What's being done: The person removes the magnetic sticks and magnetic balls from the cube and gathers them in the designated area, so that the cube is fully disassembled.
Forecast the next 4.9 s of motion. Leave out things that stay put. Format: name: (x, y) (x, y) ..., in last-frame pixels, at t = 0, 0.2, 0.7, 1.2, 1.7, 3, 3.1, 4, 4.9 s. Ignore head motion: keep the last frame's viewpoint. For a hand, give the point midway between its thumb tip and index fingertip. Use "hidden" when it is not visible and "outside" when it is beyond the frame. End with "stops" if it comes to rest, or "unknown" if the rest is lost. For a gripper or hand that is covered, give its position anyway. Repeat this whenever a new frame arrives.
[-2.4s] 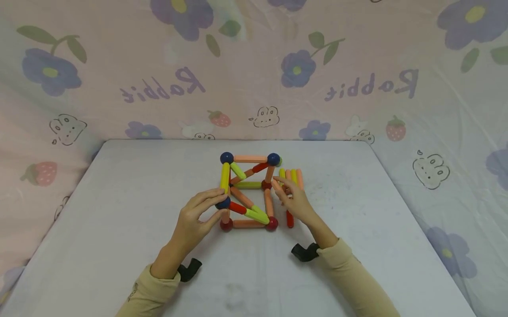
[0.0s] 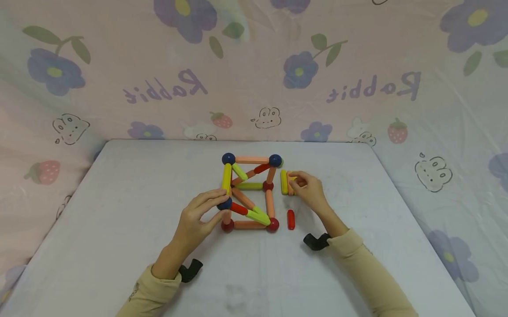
short lime magnetic stick: (240, 172) (240, 172) (240, 172) (240, 172) (240, 172) (267, 197) (270, 199) (300, 219) (298, 222)
right hand: (293, 179) (283, 181) (260, 177) (239, 172) (238, 169) (265, 195) (270, 198) (300, 217) (296, 212)

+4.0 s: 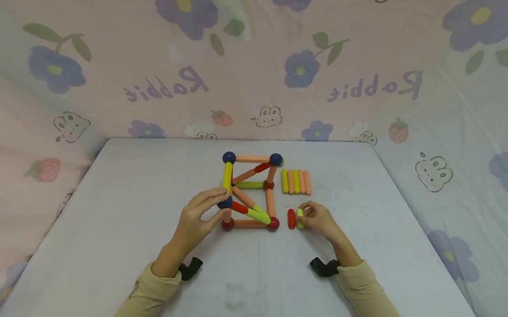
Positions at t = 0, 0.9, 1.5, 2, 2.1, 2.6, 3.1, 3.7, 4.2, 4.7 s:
magnetic stick cube frame: (251, 192) (251, 192) (251, 192) (250, 191) (250, 191) (244, 189) (238, 190) (230, 193) stops
blue magnetic ball: (225, 201) (224, 201) (225, 201) (224, 201) (224, 202) (224, 206) (230, 211) (242, 210) (254, 203) (259, 199)
long yellow magnetic stick: (227, 178) (227, 178) (227, 178) (227, 178) (227, 178) (222, 181) (218, 188) (220, 195) (227, 196) (231, 196)
long pink magnetic stick: (227, 216) (227, 216) (227, 216) hidden hidden hidden hidden hidden hidden (255, 212)
lime magnetic stick: (259, 216) (259, 216) (259, 216) (259, 216) (259, 216) (271, 215) (268, 209) (261, 196) (257, 188) (256, 185)
left hand: (229, 207) (228, 203) (222, 155) (231, 154) (231, 154) (221, 157) (209, 166) (201, 179) (205, 189) (208, 195)
right hand: (301, 216) (296, 211) (247, 205) (224, 204) (223, 203) (223, 207) (228, 212) (239, 213) (251, 204) (251, 200)

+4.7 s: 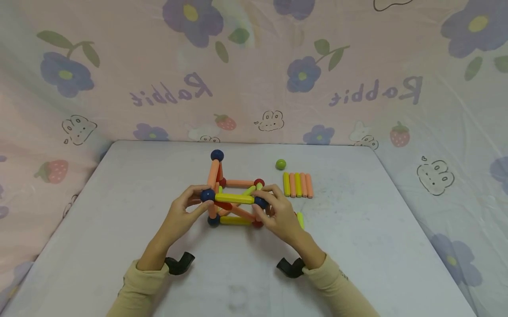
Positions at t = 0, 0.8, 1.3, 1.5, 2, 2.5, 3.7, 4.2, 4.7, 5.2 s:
blue magnetic ball: (261, 202) (266, 201) (264, 200) (264, 200) (273, 198) (288, 177) (293, 163) (291, 164) stops
right hand: (254, 202) (260, 200) (259, 198) (259, 198) (265, 197) (285, 178) (294, 162) (293, 163) (297, 157) (269, 170)

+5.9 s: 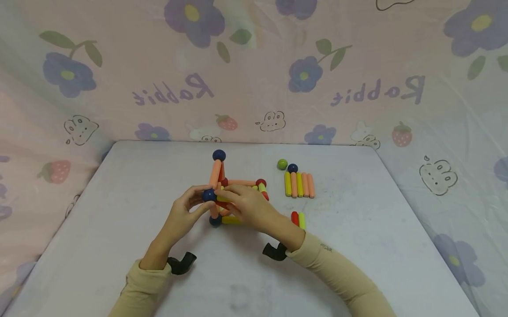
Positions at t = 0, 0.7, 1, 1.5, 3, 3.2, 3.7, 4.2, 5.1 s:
long yellow magnetic stick: (233, 198) (237, 199) (245, 201) (267, 197) (321, 186) stops
right hand: (221, 201) (227, 203) (235, 202) (259, 195) (321, 177) (322, 176) (319, 177) (321, 179) (281, 208)

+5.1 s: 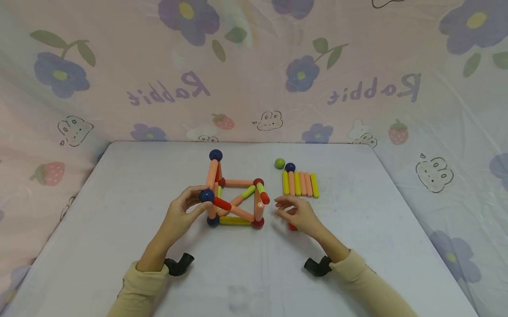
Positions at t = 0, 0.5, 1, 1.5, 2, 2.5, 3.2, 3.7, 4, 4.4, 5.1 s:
long pink magnetic stick: (260, 211) (260, 211) (265, 215) (276, 210) (295, 199) (316, 188) (323, 187) stops
right hand: (278, 208) (260, 221) (262, 222) (272, 218) (294, 203) (318, 188) (326, 187) (324, 187) (324, 187) (317, 191) (274, 203)

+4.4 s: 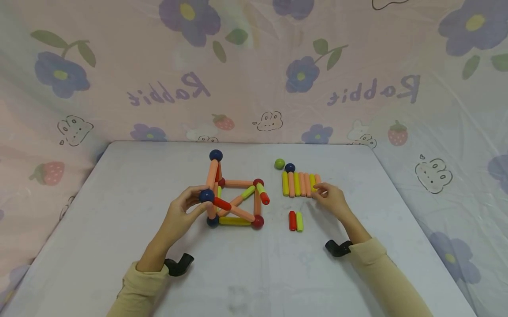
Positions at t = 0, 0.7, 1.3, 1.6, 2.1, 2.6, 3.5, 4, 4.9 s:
short red magnetic stick: (265, 198) (265, 198) (265, 198) (268, 196) (276, 203) (287, 212) (288, 223) stops
right hand: (317, 191) (273, 203) (266, 200) (268, 198) (276, 202) (288, 208) (287, 212) (270, 189) (263, 188)

